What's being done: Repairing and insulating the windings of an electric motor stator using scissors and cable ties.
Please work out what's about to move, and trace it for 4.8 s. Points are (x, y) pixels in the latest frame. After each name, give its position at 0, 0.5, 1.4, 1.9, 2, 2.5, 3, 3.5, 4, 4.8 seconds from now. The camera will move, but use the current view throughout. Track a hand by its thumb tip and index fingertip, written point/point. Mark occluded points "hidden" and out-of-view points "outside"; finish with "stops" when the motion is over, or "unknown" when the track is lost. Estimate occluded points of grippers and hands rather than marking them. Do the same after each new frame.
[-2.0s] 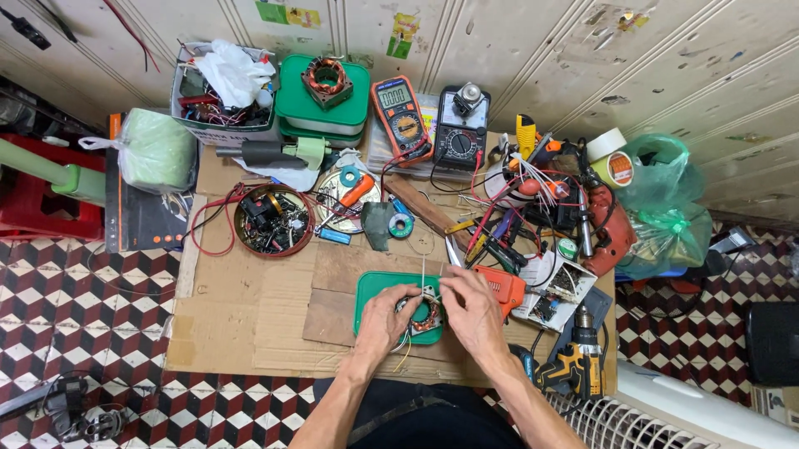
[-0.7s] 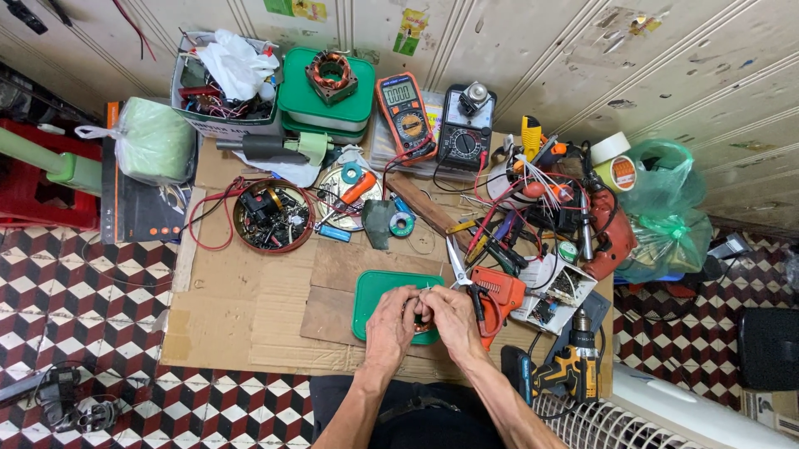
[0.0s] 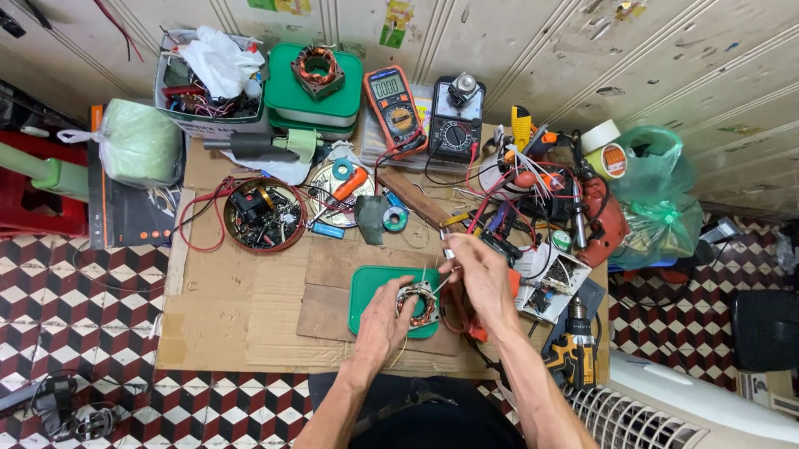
white cable tie: (442, 283) (445, 289) (423, 265) (418, 266) (418, 265) (411, 267) (420, 272) (429, 279) (438, 285) (438, 285)
left hand: (413, 301)/(409, 283) (423, 299)/(418, 284) (415, 293)/(413, 279) (413, 297)/(411, 282) (413, 299)/(411, 283) (404, 299)/(403, 287) (405, 300)/(405, 290) (405, 297)/(403, 286) (373, 304)/(363, 281) (377, 375)/(372, 355)
right hand: (456, 241)/(442, 241) (449, 282)/(444, 277) (424, 272)/(412, 277) (425, 270)/(420, 285) (425, 269)/(421, 283) (420, 267)/(414, 281) (416, 268)/(412, 282) (415, 265)/(408, 279) (531, 289)/(528, 274) (468, 358)/(465, 339)

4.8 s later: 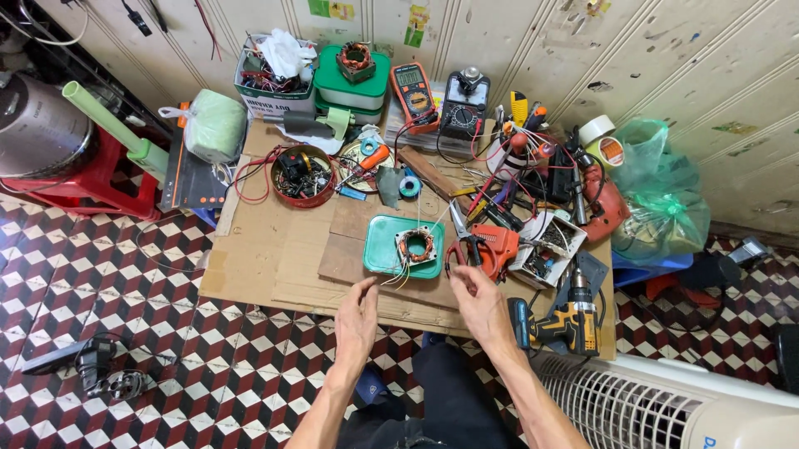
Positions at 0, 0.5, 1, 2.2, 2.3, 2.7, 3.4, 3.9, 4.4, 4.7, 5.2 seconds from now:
red-handled scissors: (466, 241) (466, 241) (466, 241) (466, 241) (466, 241) (466, 241) (461, 240) (465, 240) (478, 236) (456, 283) (439, 295)
white cable tie: (418, 215) (418, 214) (416, 211) (414, 208) (413, 205) (416, 198) (404, 211) (404, 211) (404, 211) (379, 252) (378, 255)
left hand: (373, 289)/(371, 278) (412, 241)/(408, 231) (412, 233)/(408, 226) (410, 228)/(408, 222) (412, 229)/(408, 219) (411, 228)/(410, 222) (414, 226)/(410, 226) (402, 228)/(399, 230) (398, 237)/(396, 244) (395, 248)/(397, 254) (392, 249)/(398, 254)
right hand: (454, 283)/(455, 272) (425, 239)/(427, 227) (424, 236)/(423, 221) (420, 232)/(421, 221) (425, 217)/(424, 213) (414, 214)/(417, 221) (453, 262)/(475, 241) (464, 255)/(473, 254) (454, 269)/(458, 279) (456, 281)/(459, 301) (444, 287)/(446, 317)

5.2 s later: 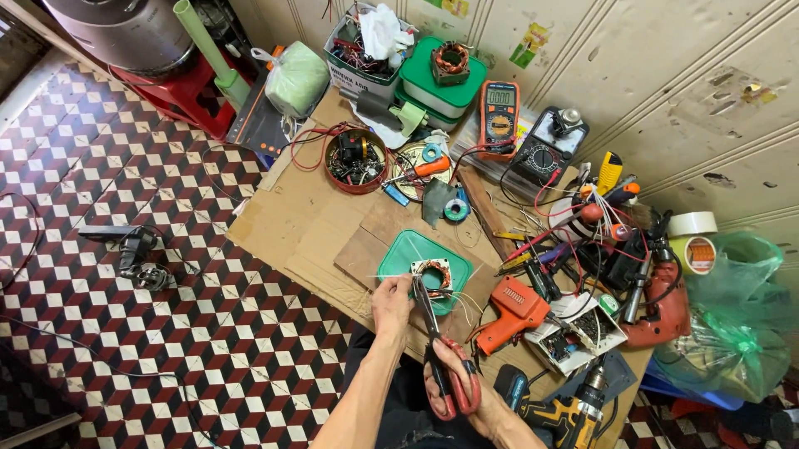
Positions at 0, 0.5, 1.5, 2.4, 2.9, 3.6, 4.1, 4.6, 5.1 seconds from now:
copper-wound motor stator with lead wires: (432, 278) (432, 279) (435, 282) (436, 282) (435, 281) (432, 282) (437, 278) (421, 282) (414, 281)
red-handled scissors: (436, 342) (430, 331) (427, 332) (430, 333) (422, 329) (418, 329) (506, 369) (505, 313) (479, 298)
white cable tie: (391, 277) (390, 283) (391, 289) (391, 290) (390, 290) (387, 291) (391, 285) (399, 249) (399, 249)
left hand: (407, 275)/(412, 283) (406, 280)/(410, 285) (409, 285)/(414, 285) (412, 284)/(414, 284) (410, 284)/(415, 285) (408, 284)/(413, 286) (425, 282)/(412, 277) (412, 273)/(409, 258) (416, 270)/(411, 260)
right hand: (438, 340)/(429, 371) (422, 331)/(421, 357) (415, 329)/(429, 356) (419, 328)/(430, 357) (418, 335)/(433, 350) (414, 333)/(429, 348) (509, 381)/(512, 404) (505, 330)/(529, 324) (488, 280)/(492, 281)

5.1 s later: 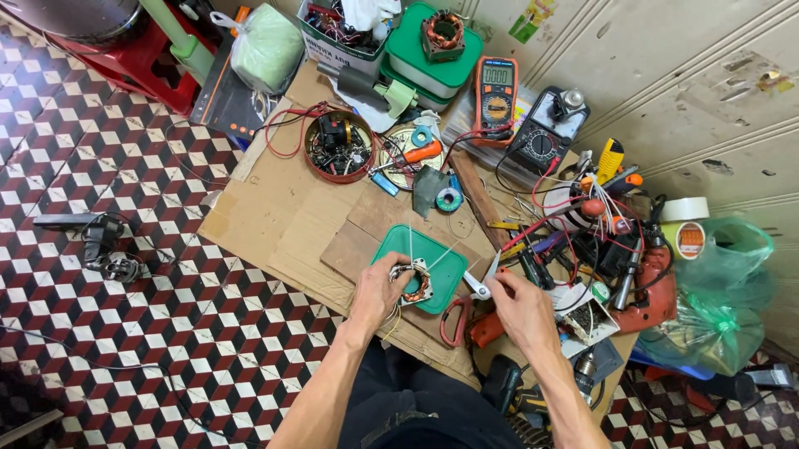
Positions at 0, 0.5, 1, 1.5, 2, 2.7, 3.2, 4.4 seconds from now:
copper-wound motor stator with lead wires: (411, 283) (406, 280) (408, 282) (406, 284) (406, 279) (412, 278) (419, 281) (428, 275)
red-handled scissors: (478, 293) (481, 290) (481, 290) (481, 290) (481, 290) (481, 290) (481, 290) (496, 278)
white cable tie: (382, 244) (382, 244) (382, 244) (382, 244) (382, 244) (382, 244) (382, 244) (391, 275)
white cable tie: (411, 244) (407, 237) (406, 243) (411, 244) hidden hidden (407, 262) (407, 262)
left hand: (412, 272)/(407, 260) (407, 269)/(404, 256) (402, 272)/(402, 259) (401, 269)/(403, 269) (401, 271)/(401, 267) (410, 269)/(405, 265) (413, 266)/(405, 263) (407, 276)/(407, 277)
right hand: (490, 281)/(493, 279) (414, 230)/(422, 225) (416, 230)/(414, 252) (408, 247)/(412, 273) (405, 237)/(408, 268) (413, 238)/(416, 263) (519, 299)/(521, 302) (508, 311)/(521, 277)

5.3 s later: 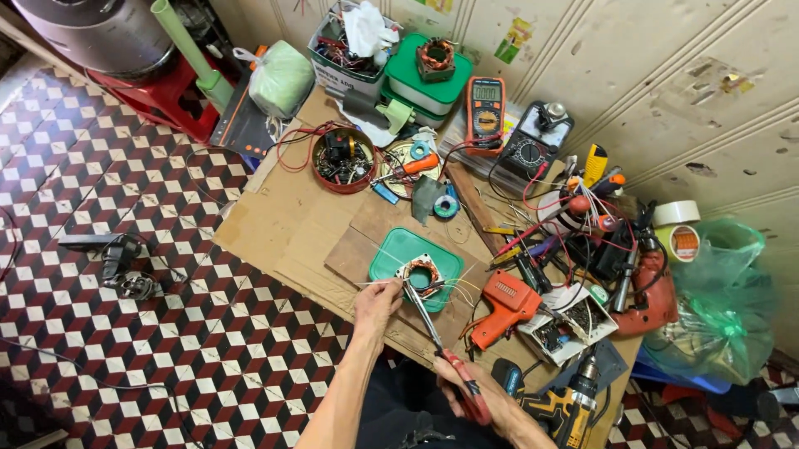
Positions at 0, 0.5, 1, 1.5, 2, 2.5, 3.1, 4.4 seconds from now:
red-handled scissors: (444, 354) (425, 340) (427, 320) (422, 316) (423, 317) (424, 320) (428, 348) (395, 311)
white cable tie: (376, 283) (379, 289) (380, 292) (380, 292) (380, 292) (379, 292) (355, 278) (375, 264)
left hand: (398, 282)/(401, 284) (396, 286)/(399, 286) (398, 288)/(403, 288) (398, 287)/(404, 287) (398, 287)/(405, 287) (397, 287)/(403, 286) (368, 275)/(373, 276) (395, 268)/(400, 274)
right hand: (439, 357)/(445, 387) (414, 341)/(427, 372) (420, 321)/(418, 350) (417, 319)/(415, 346) (415, 317)/(413, 345) (415, 320)/(415, 349) (422, 353)/(427, 385) (376, 312)/(394, 339)

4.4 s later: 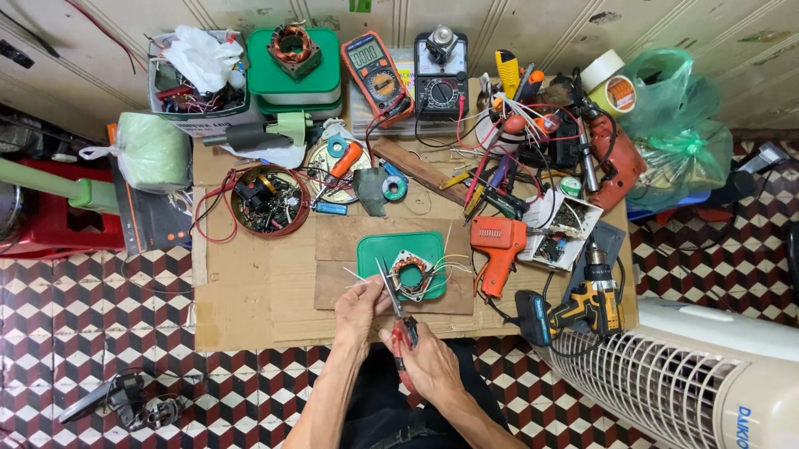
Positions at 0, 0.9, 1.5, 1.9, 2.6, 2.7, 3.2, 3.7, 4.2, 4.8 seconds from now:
red-handled scissors: (402, 324) (402, 321) (401, 316) (400, 320) (506, 214) (502, 209) (478, 186) stops
white cable tie: (361, 278) (358, 279) (358, 279) (352, 280) (320, 242) stops
left hand: (378, 279)/(386, 278) (373, 281)/(382, 281) (373, 281)/(382, 282) (369, 279)/(379, 281) (399, 282)/(384, 275) (397, 282)/(384, 275) (396, 277)/(385, 274) (397, 277)/(392, 276) (395, 283)/(383, 277) (390, 277)/(382, 270)
right hand: (385, 335)/(416, 342) (396, 317)/(393, 349) (397, 314)/(388, 345) (391, 321)/(391, 353) (501, 239)/(522, 229) (500, 231)/(519, 212) (412, 304)/(412, 254) (413, 300)/(410, 255) (414, 291)/(398, 251) (401, 270)/(399, 260)

